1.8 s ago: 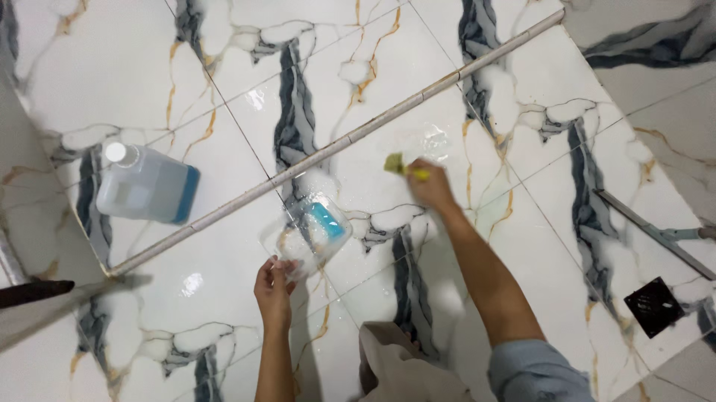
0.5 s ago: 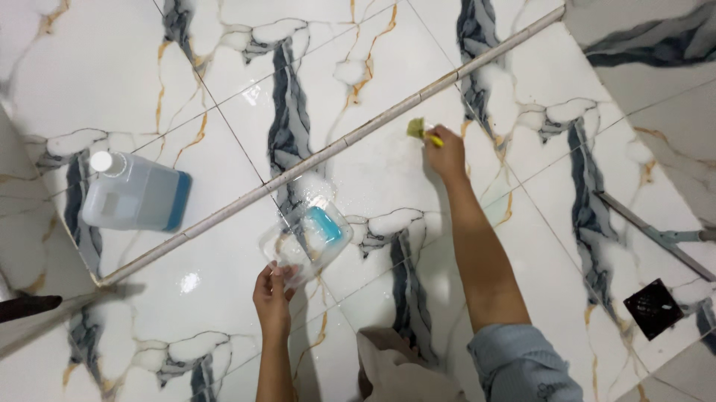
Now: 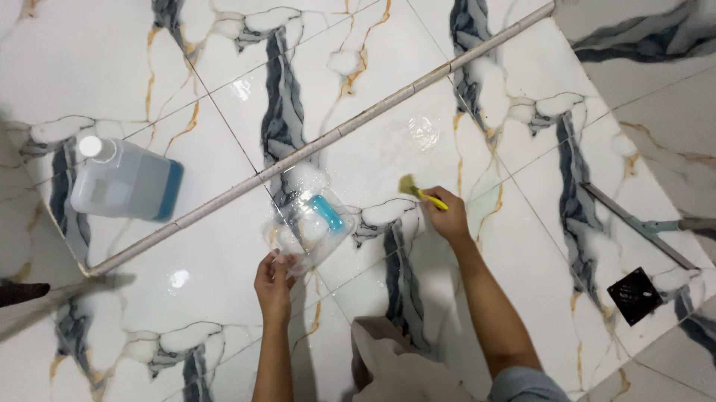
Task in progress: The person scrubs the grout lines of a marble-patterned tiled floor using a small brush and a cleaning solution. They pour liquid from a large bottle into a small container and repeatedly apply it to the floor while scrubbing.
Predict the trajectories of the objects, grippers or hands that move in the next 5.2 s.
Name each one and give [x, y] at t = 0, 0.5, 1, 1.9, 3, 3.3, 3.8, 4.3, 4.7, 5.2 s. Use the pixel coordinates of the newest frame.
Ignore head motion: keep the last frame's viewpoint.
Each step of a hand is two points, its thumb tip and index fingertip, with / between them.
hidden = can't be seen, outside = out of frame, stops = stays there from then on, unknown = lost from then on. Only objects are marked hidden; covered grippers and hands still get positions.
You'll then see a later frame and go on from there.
small yellow-handled brush: [423, 194] [371, 229] [422, 183] [473, 198] [459, 146] [452, 132] [440, 169] [366, 227] [413, 184] [425, 176]
small clear plastic container: [311, 231] [332, 227] [315, 236] [306, 232] [302, 230] [303, 228] [306, 231] [319, 230] stops
left hand: [280, 258]/[279, 253] [307, 249]/[306, 245] [286, 261]/[284, 257] [273, 259]/[277, 256] [270, 255]/[275, 253] [270, 253]/[276, 252] [277, 256]/[281, 254] [295, 254]/[292, 249] [290, 252]/[293, 249] [286, 254]/[288, 249]
right hand: [427, 199]/[425, 193] [377, 235]/[376, 227] [432, 182]/[431, 178] [465, 205]/[465, 201] [458, 152]/[457, 147] [451, 139]/[450, 135] [439, 177]/[438, 171] [362, 232]/[362, 224] [415, 188]/[414, 183] [433, 178]/[431, 173]

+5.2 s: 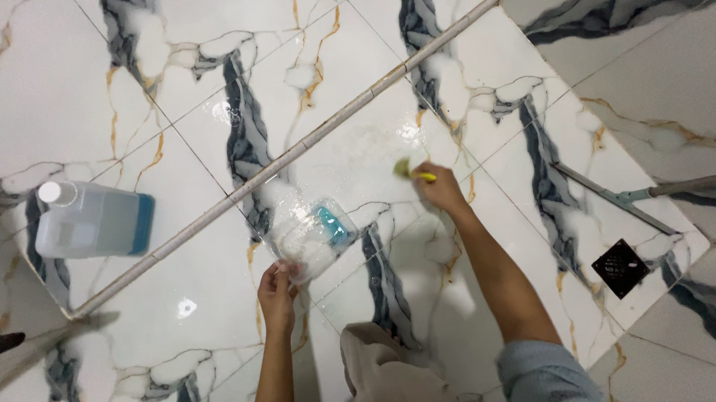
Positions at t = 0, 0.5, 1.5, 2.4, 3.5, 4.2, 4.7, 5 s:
small yellow-handled brush: [414, 173] [427, 146] [385, 160] [360, 156] [352, 151] [332, 192] [393, 164] [398, 179]
small clear plastic container: [311, 240] [310, 239] [298, 239] [291, 239] [282, 239] [271, 239] [270, 238] [276, 240]
left hand: [282, 266]/[285, 261] [282, 266]/[285, 262] [271, 267]/[276, 264] [262, 267]/[269, 265] [253, 270]/[259, 265] [244, 270]/[249, 268] [242, 270]/[246, 266] [248, 270]/[252, 267]
right hand: [423, 174]/[420, 169] [423, 156]/[423, 146] [393, 161]/[391, 155] [367, 156]/[365, 149] [353, 160]/[348, 152] [343, 193]/[336, 184] [388, 176]/[384, 166] [391, 191]/[388, 181]

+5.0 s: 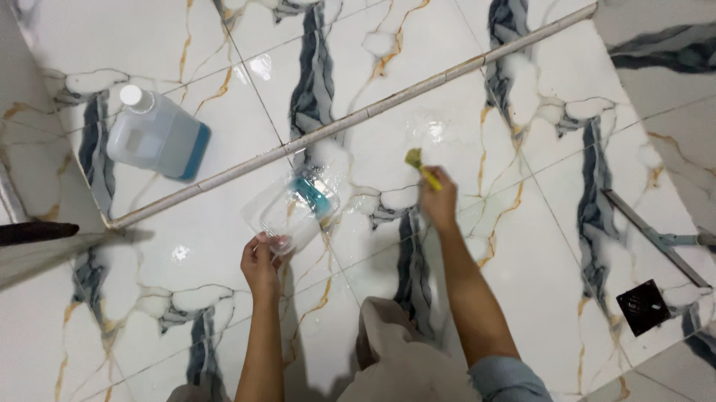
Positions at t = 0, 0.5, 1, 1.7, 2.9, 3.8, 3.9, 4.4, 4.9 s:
small yellow-handled brush: [424, 171] [371, 243] [402, 243] [391, 216] [435, 110] [387, 196] [411, 166] [434, 115] [418, 112]
small clear plastic container: [293, 213] [292, 210] [309, 210] [338, 207] [323, 214] [339, 202] [340, 205] [328, 215] [321, 216]
left hand: [262, 238]/[265, 236] [262, 233]/[266, 233] [278, 230]/[281, 231] [313, 227]/[312, 225] [293, 236]/[296, 234] [311, 227]/[310, 224] [311, 228]/[310, 225] [299, 237]/[301, 236] [291, 240]/[292, 237]
right hand: [415, 182]/[413, 172] [384, 251]/[380, 237] [409, 249]/[405, 243] [396, 222]/[392, 214] [430, 118]/[430, 110] [392, 201]/[387, 195] [414, 171]/[408, 163] [437, 121]/[435, 112] [423, 116]/[418, 110]

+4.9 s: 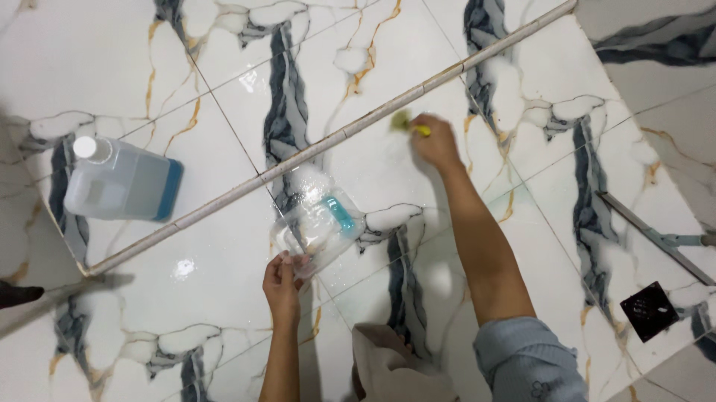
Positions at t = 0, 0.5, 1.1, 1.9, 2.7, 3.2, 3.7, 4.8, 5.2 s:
small yellow-handled brush: [412, 126] [405, 144] [416, 148] [440, 165] [457, 167] [487, 186] [476, 147] [434, 166] [462, 150]
small clear plastic container: [318, 232] [320, 232] [316, 231] [314, 232] [318, 231] [326, 226] [326, 229] [336, 222] [331, 227]
left hand: [288, 258]/[289, 254] [289, 256]/[292, 253] [286, 257]/[288, 255] [284, 258]/[286, 255] [287, 252]/[290, 253] [296, 248]/[297, 248] [297, 253]/[299, 251] [306, 246]/[306, 243] [301, 251]/[303, 250]
right hand: [417, 130]/[412, 124] [414, 152]/[410, 145] [426, 155]/[419, 150] [440, 171]/[439, 160] [461, 176]/[458, 169] [485, 194]/[483, 187] [473, 155]/[470, 147] [440, 173]/[436, 165] [466, 157]/[461, 149]

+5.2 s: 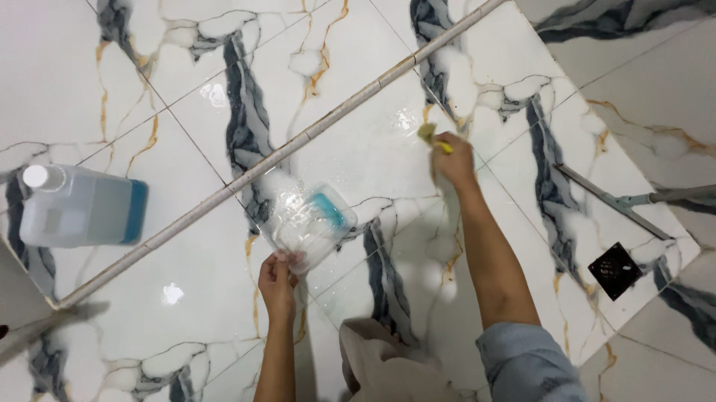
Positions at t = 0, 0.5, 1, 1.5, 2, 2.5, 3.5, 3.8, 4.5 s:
small yellow-handled brush: [435, 140] [415, 135] [413, 174] [439, 115] [402, 177] [357, 213] [405, 125] [402, 133] [403, 112]
small clear plastic container: [310, 228] [311, 232] [309, 234] [306, 240] [311, 234] [324, 225] [308, 233] stops
left hand: [281, 256]/[283, 254] [281, 262]/[284, 260] [280, 263]/[284, 260] [277, 268]/[282, 266] [288, 262]/[290, 258] [303, 252]/[302, 249] [279, 264]/[282, 259] stops
right hand: [439, 146]/[433, 139] [420, 139]/[415, 131] [419, 182]/[413, 174] [438, 121]/[437, 116] [407, 191]/[402, 179] [361, 215]/[356, 207] [404, 129]/[403, 123] [400, 135]/[402, 133] [404, 118]/[404, 113]

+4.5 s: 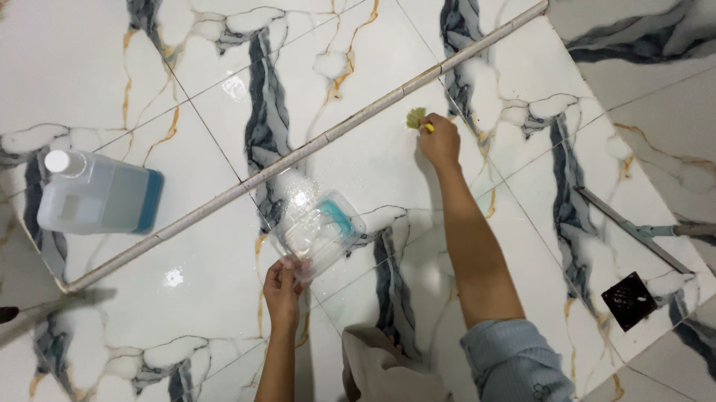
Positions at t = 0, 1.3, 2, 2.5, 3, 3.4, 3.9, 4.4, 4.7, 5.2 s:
small yellow-handled brush: [422, 123] [437, 143] [443, 167] [404, 214] [451, 159] [415, 178] [344, 227] [390, 176] [386, 175] [410, 176]
small clear plastic container: [318, 236] [299, 233] [297, 236] [294, 233] [301, 233] [303, 235] [304, 238] [303, 239] [301, 239] [295, 241]
left hand: [288, 263]/[290, 259] [268, 262]/[271, 261] [268, 265]/[273, 263] [265, 262]/[270, 261] [273, 262]/[276, 261] [277, 260]/[278, 257] [276, 263]/[276, 258] [272, 262]/[277, 261] [271, 264]/[276, 261] [266, 269]/[271, 266]
right hand: [422, 128]/[423, 124] [430, 152]/[429, 142] [444, 174]/[441, 165] [427, 204]/[426, 202] [444, 163]/[445, 162] [415, 177]/[414, 177] [347, 230]/[346, 225] [394, 184]/[391, 179] [391, 186]/[386, 182] [409, 185]/[412, 174]

